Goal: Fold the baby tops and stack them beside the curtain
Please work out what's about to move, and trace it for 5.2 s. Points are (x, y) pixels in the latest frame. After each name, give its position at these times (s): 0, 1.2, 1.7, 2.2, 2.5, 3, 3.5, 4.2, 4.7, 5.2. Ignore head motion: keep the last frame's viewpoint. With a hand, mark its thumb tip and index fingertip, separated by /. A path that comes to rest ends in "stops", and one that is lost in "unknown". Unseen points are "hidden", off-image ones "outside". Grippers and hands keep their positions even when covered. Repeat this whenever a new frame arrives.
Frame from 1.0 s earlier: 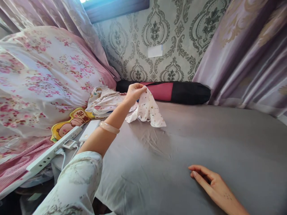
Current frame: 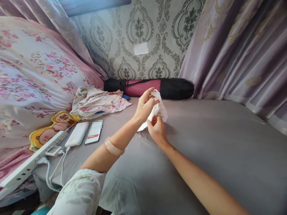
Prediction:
white printed baby top: (157, 110) (164, 135) (167, 136) (164, 134) (163, 132) (164, 132) (164, 132) (168, 134) (176, 123) (170, 108)
left hand: (156, 99)/(157, 87) (164, 124)/(157, 119) (156, 122)/(156, 119) (142, 121)/(146, 115) (145, 117)/(146, 117) (149, 119)/(149, 116) (149, 115)/(145, 121) (150, 116)/(144, 118) (141, 91)/(140, 91) (150, 92)/(148, 95)
right hand: (148, 120)/(151, 120) (172, 131)/(170, 122) (177, 126)/(173, 127) (174, 123)/(172, 124) (175, 122)/(173, 123) (180, 121)/(178, 122) (182, 122)/(179, 123) (195, 129)/(191, 124) (221, 98)/(217, 97) (200, 96)/(200, 97)

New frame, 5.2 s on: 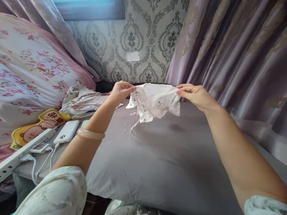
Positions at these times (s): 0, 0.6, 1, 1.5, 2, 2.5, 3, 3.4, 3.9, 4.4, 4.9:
white printed baby top: (154, 102) (156, 108) (156, 106) (156, 110) (157, 142) (155, 146) (154, 137) (154, 130) (154, 130) (154, 131) (154, 128)
left hand: (139, 89)/(137, 91) (142, 89)/(141, 91) (141, 88)/(140, 90) (140, 92)/(139, 94) (136, 103)/(134, 106) (141, 120)/(141, 121) (142, 116)/(141, 117) (142, 111)/(141, 112) (145, 112)/(145, 113) (146, 112)/(145, 112) (138, 111)/(138, 109)
right hand: (174, 93)/(175, 94) (175, 93)/(176, 94) (175, 92)/(175, 94) (177, 94)/(176, 97) (179, 108)/(178, 111) (167, 124)/(167, 126) (165, 119)/(167, 121) (165, 114)/(166, 116) (162, 113)/(162, 114) (162, 113)/(162, 114) (181, 117)/(180, 118)

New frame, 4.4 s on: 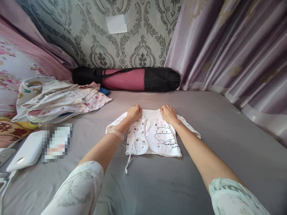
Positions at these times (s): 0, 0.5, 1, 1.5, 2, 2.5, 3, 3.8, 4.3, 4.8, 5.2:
left hand: (141, 109)/(140, 109) (130, 110)/(130, 107) (114, 127)/(109, 127) (106, 121)/(110, 119) (104, 121)/(107, 118) (152, 155)/(144, 148) (140, 148)/(142, 145) (157, 154)/(151, 148) (132, 141)/(136, 138) (129, 143)/(130, 136) (130, 144)/(131, 135)
right hand: (161, 110)/(161, 110) (186, 116)/(184, 117) (187, 133)/(189, 129) (198, 127)/(192, 125) (197, 126)/(191, 125) (149, 150)/(148, 144) (153, 141)/(153, 142) (150, 140)/(149, 141) unknown

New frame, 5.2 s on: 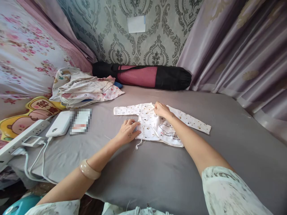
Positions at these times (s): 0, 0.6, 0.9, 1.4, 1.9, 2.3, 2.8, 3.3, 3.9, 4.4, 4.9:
left hand: (139, 132)/(140, 124) (148, 113)/(152, 112) (153, 114)/(156, 111) (155, 116)/(156, 113) (155, 114)/(155, 115) (159, 119)/(154, 120) (155, 118)/(155, 117) (155, 118)/(157, 117) (163, 125)/(158, 116) stops
right hand: (155, 109)/(155, 108) (160, 111)/(156, 109) (161, 112)/(158, 111) (160, 112)/(160, 111) (163, 118)/(159, 118) (156, 136)/(157, 134) (162, 134)/(159, 133) (163, 133)/(159, 135) (165, 127)/(167, 121) (163, 111)/(166, 107) (162, 109)/(164, 105)

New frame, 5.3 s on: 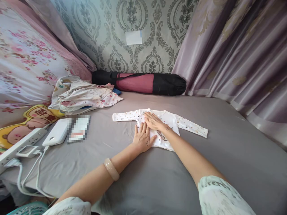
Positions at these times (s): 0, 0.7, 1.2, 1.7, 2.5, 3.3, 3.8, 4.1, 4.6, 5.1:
left hand: (156, 136)/(149, 124) (150, 129)/(147, 123) (143, 151)/(137, 151) (134, 129)/(131, 136) (156, 137)/(155, 127) (174, 126)/(176, 126) (179, 130)/(176, 127) (176, 129)/(176, 128) (173, 121)/(175, 117) (181, 126)/(176, 116)
right hand: (145, 118)/(143, 114) (147, 110)/(147, 106) (148, 133)/(149, 124) (160, 124)/(158, 119) (161, 139)/(161, 129) (186, 128)/(182, 127) (200, 128)/(200, 127) (203, 124)/(203, 123) (201, 126)/(201, 127) (205, 115)/(207, 117)

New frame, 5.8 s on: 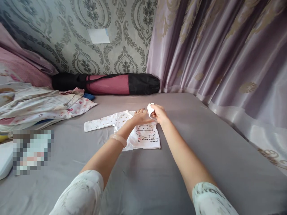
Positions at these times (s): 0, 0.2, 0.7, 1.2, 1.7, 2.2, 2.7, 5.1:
left hand: (153, 121)/(148, 111) (136, 120)/(134, 113) (126, 121)/(126, 117) unknown
right hand: (150, 105)/(151, 107) (146, 108)/(147, 110) (135, 116)/(135, 116) (140, 116)/(140, 113) (145, 118)/(151, 112) (136, 119)/(139, 113) (127, 122)/(129, 116) (111, 124)/(116, 114)

